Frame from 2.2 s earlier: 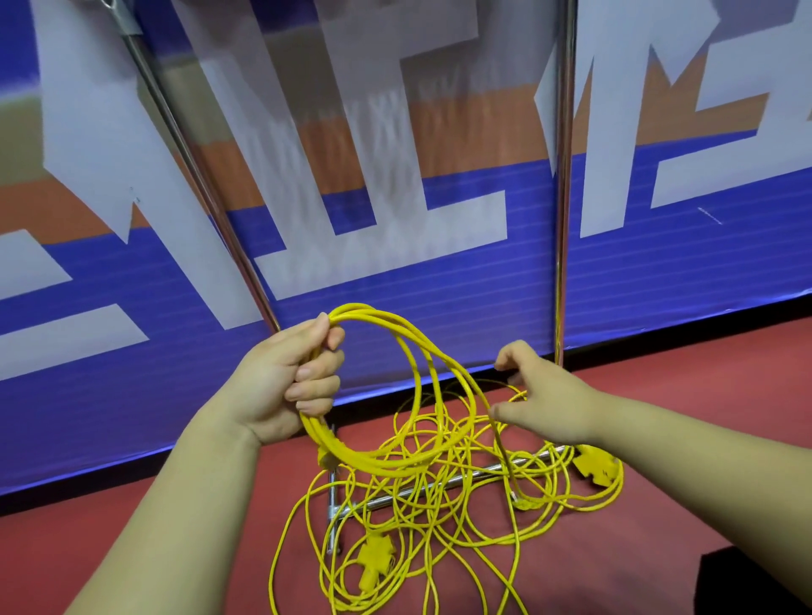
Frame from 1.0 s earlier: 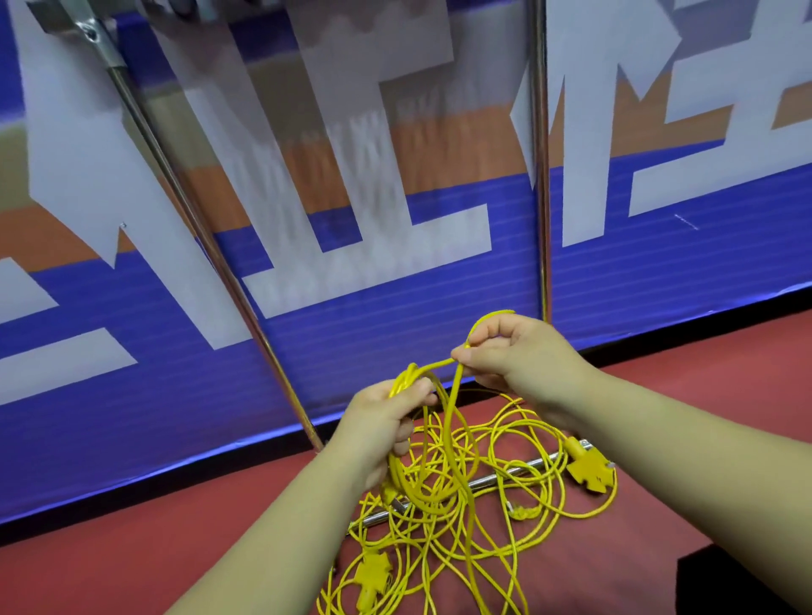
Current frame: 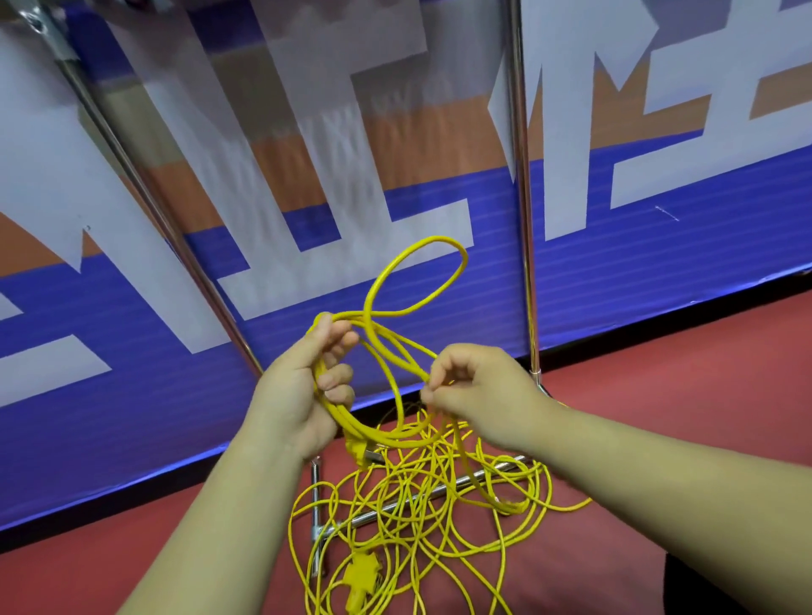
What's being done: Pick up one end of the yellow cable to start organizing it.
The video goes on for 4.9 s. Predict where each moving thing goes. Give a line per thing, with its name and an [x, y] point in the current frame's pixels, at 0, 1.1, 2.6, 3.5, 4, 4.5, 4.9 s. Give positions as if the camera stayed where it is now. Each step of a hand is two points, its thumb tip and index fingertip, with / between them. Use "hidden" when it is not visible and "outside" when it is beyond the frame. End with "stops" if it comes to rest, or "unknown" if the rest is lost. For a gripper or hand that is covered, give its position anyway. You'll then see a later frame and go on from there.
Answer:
yellow extension cable: [374, 425] [353, 439] [413, 470] [432, 469] [449, 459] [377, 413] [316, 453]
left hand: [333, 320]/[350, 328] [333, 349]/[352, 347] [402, 367]/[394, 377] [458, 411]/[457, 398] [463, 393]/[464, 398] [329, 313]/[340, 312] [298, 364]/[310, 374]
right hand: [427, 398]/[437, 391] [437, 457]/[427, 457] [458, 364]/[479, 355] [453, 339]/[449, 327] [491, 303]/[487, 288] [439, 453]/[448, 425] [462, 362]/[469, 358]

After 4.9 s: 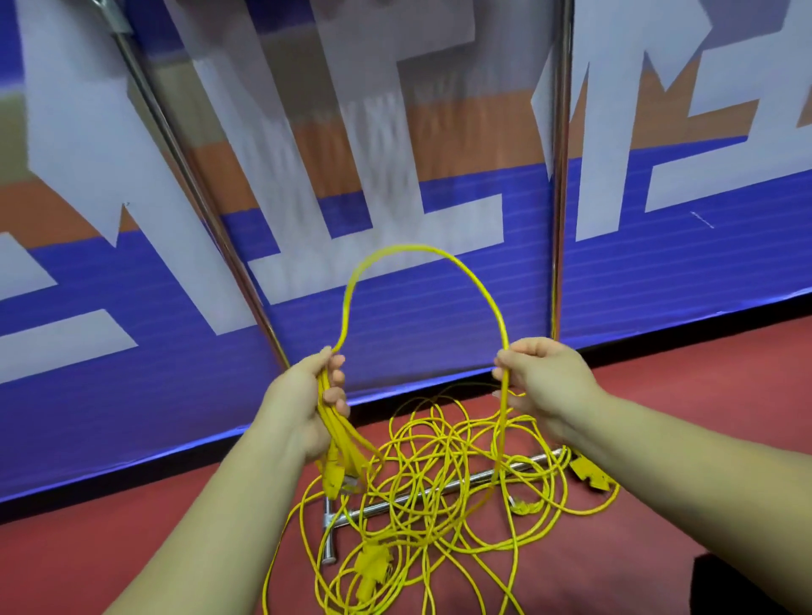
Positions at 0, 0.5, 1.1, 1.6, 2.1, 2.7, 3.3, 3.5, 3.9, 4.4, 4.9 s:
yellow extension cable: [349, 437] [371, 413] [398, 424] [472, 453] [468, 480] [415, 435] [425, 442] [439, 424] [441, 442] [525, 415] [489, 427]
left hand: [333, 348]/[346, 359] [323, 311]/[340, 319] [385, 336]/[399, 341] [489, 374]/[492, 400] [492, 380]/[489, 411] [372, 309]/[365, 338] [427, 344]/[425, 356] [420, 331]/[420, 339] [463, 382]/[463, 379] [568, 435]/[559, 428] [497, 370]/[501, 376]
right hand: [497, 357]/[505, 353] [513, 417]/[499, 411] [471, 429]/[451, 428] [484, 399]/[497, 377] [541, 389]/[550, 369] [546, 344]/[559, 339] [518, 347]/[525, 340] [527, 355]/[525, 342] [514, 354]/[517, 338] [521, 309]/[524, 293] [531, 332]/[543, 315]

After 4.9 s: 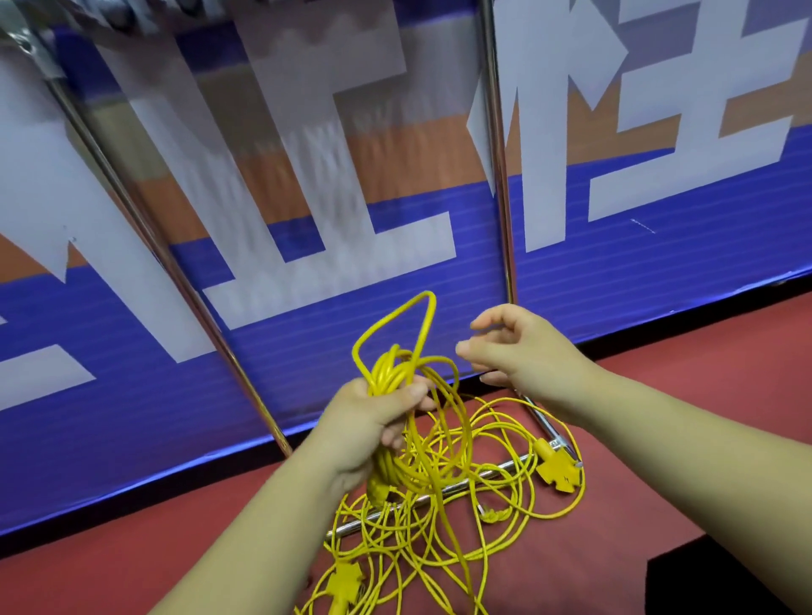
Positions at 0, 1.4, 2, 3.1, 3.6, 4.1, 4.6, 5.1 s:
yellow extension cable: [419, 444] [274, 441] [321, 467] [344, 466] [395, 502] [407, 529] [369, 501] [363, 504]
left hand: [425, 388]/[430, 392] [259, 357]/[270, 359] [302, 381]/[325, 396] [350, 374]/[357, 393] [423, 421]/[424, 446] [409, 396]/[408, 426] [342, 388]/[321, 404] [358, 381]/[371, 421]
right hand: [454, 350]/[469, 331] [368, 429]/[378, 415] [481, 405]/[467, 407] [426, 427]/[413, 431] [430, 337]/[427, 332] [465, 319]/[476, 320] [442, 368]/[445, 365] [434, 343]/[435, 344]

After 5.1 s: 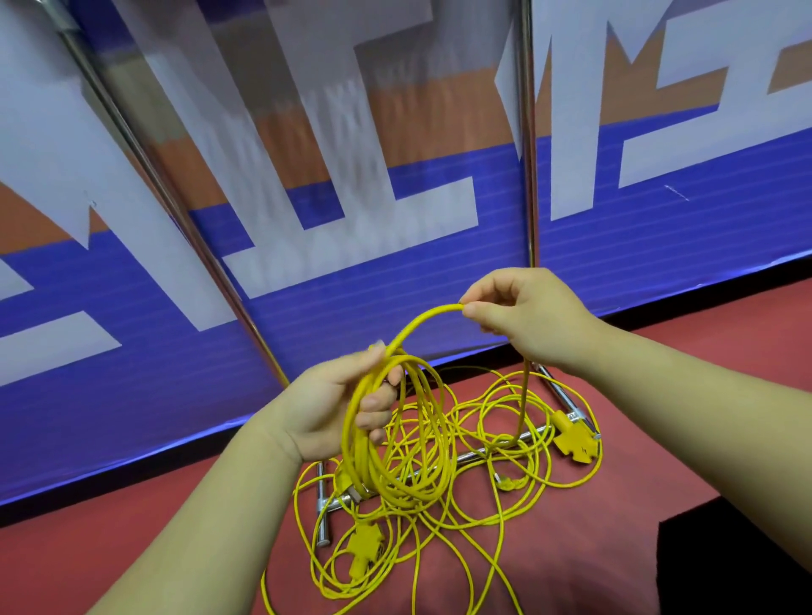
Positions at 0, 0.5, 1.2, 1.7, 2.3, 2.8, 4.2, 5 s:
yellow extension cable: [393, 463] [419, 479] [423, 436] [458, 424] [370, 379] [315, 438] [419, 444] [378, 410]
left hand: [389, 342]/[401, 382] [421, 348]/[409, 378] [448, 376]/[442, 377] [476, 375]/[476, 376] [318, 283]/[329, 279] [310, 347]/[326, 366] [436, 346]/[442, 369] [339, 306]/[344, 320]
right hand: [463, 306]/[464, 307] [453, 330]/[464, 327] [443, 320]/[448, 309] [471, 277]/[472, 267] [454, 397]/[463, 382] [466, 349]/[462, 341] [447, 351]/[470, 329] [478, 321]/[488, 316]

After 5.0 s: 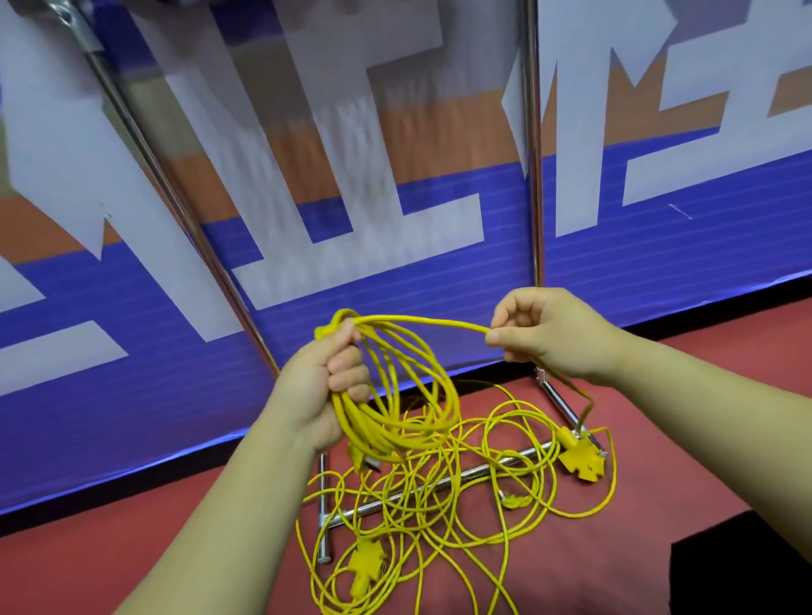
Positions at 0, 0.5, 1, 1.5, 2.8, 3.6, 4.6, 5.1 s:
yellow extension cable: [387, 425] [331, 420] [423, 460] [465, 448] [321, 417] [365, 424] [463, 478] [424, 443]
left hand: [350, 320]/[356, 335] [311, 339]/[311, 356] [458, 396]/[461, 391] [488, 385]/[479, 395] [297, 332]/[307, 343] [360, 342]/[366, 356] [472, 356]/[477, 386] [386, 317]/[379, 340]
right hand: [487, 337]/[497, 332] [475, 369]/[477, 365] [448, 321]/[456, 309] [487, 311]/[486, 291] [515, 395]/[503, 401] [448, 412]/[440, 408] [461, 336]/[475, 330] [482, 335]/[491, 327]

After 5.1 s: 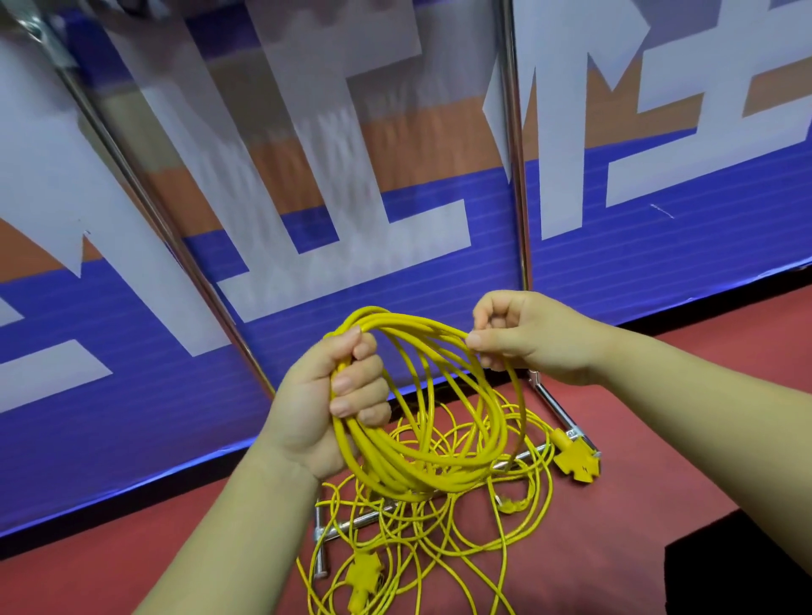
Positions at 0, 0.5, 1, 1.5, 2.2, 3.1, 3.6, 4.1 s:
yellow extension cable: [412, 457] [380, 442] [441, 462] [370, 407] [317, 447] [362, 445] [439, 479] [439, 482]
left hand: [369, 331]/[362, 354] [411, 387]/[403, 385] [467, 412]/[468, 417] [334, 320]/[342, 318] [303, 359]/[322, 366] [368, 364]/[377, 377] [447, 377]/[464, 402] [414, 366]/[413, 376]
right hand: [468, 343]/[477, 335] [448, 350]/[451, 336] [451, 313]/[453, 301] [467, 467]/[473, 441] [480, 355]/[480, 351] [432, 409]/[422, 400] [465, 363]/[476, 343] [483, 341]/[502, 330]

